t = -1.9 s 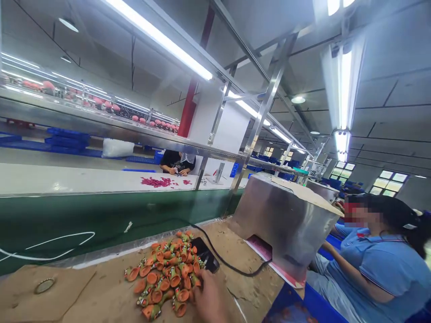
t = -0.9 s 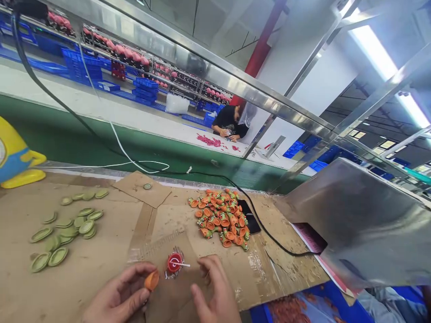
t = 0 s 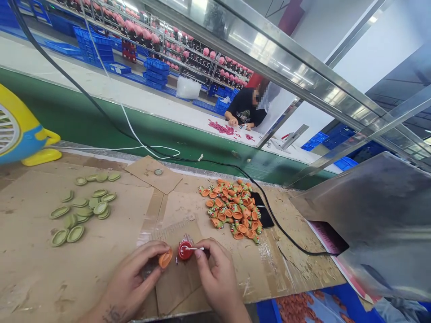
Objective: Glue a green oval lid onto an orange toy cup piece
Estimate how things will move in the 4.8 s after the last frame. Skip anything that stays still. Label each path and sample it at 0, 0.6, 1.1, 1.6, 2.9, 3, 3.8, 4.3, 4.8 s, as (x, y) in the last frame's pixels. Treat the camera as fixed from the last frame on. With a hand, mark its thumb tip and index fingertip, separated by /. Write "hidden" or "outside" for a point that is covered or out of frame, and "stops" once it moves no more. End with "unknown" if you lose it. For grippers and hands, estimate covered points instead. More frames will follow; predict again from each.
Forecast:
white glue swab: (194, 249) (200, 248) (179, 262) (182, 259) (197, 253) (193, 257) (195, 249) (195, 249) (183, 254)
left hand: (160, 261)/(169, 251) (159, 259)/(168, 256) (159, 262)/(168, 259) (159, 261)/(170, 258) (161, 260)/(169, 249) (161, 260)/(169, 249) (159, 257)/(168, 242) (162, 260)/(167, 249) (162, 263)/(169, 251)
right hand: (197, 249)/(191, 250) (206, 247)/(201, 251) (186, 258)/(181, 262) (190, 253)/(184, 259) (204, 253)/(197, 256) (201, 256)/(194, 259) (201, 250)/(195, 254) (201, 248)/(196, 253) (190, 250)/(184, 256)

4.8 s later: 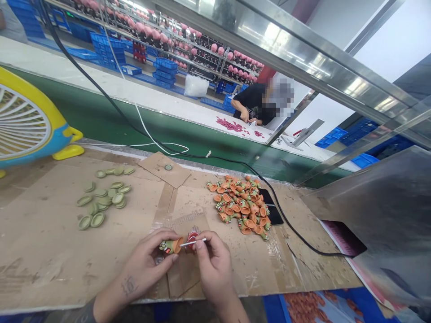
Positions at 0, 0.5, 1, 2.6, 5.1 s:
orange toy cup piece with green face: (172, 246) (172, 244) (163, 240) (167, 239) hidden
white glue swab: (193, 242) (198, 238) (202, 238) (201, 231) (201, 231)
orange toy cup piece with green face: hidden hidden hidden (246, 228) (230, 226)
left hand: (173, 251)/(179, 240) (174, 248)/(177, 237) (169, 240)/(168, 236) (169, 241)/(168, 238) unknown
right hand: (199, 240)/(193, 245) (205, 235)/(199, 240) (208, 235)/(203, 242) (245, 236)/(242, 229) (112, 213)/(120, 195)

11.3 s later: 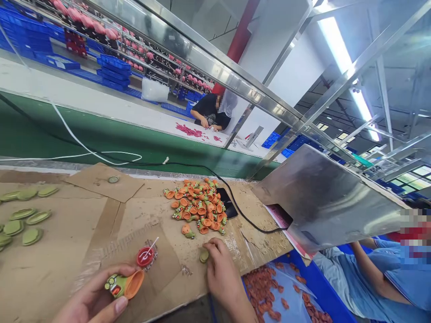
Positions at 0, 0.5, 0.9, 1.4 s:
orange toy cup piece with green face: hidden hidden (152, 286) (140, 303)
green oval lid: (204, 256) (192, 268) (166, 284) (157, 293)
right hand: (212, 261)/(202, 246) (190, 284)/(193, 259) (160, 313)/(168, 276) (151, 317)/(159, 284)

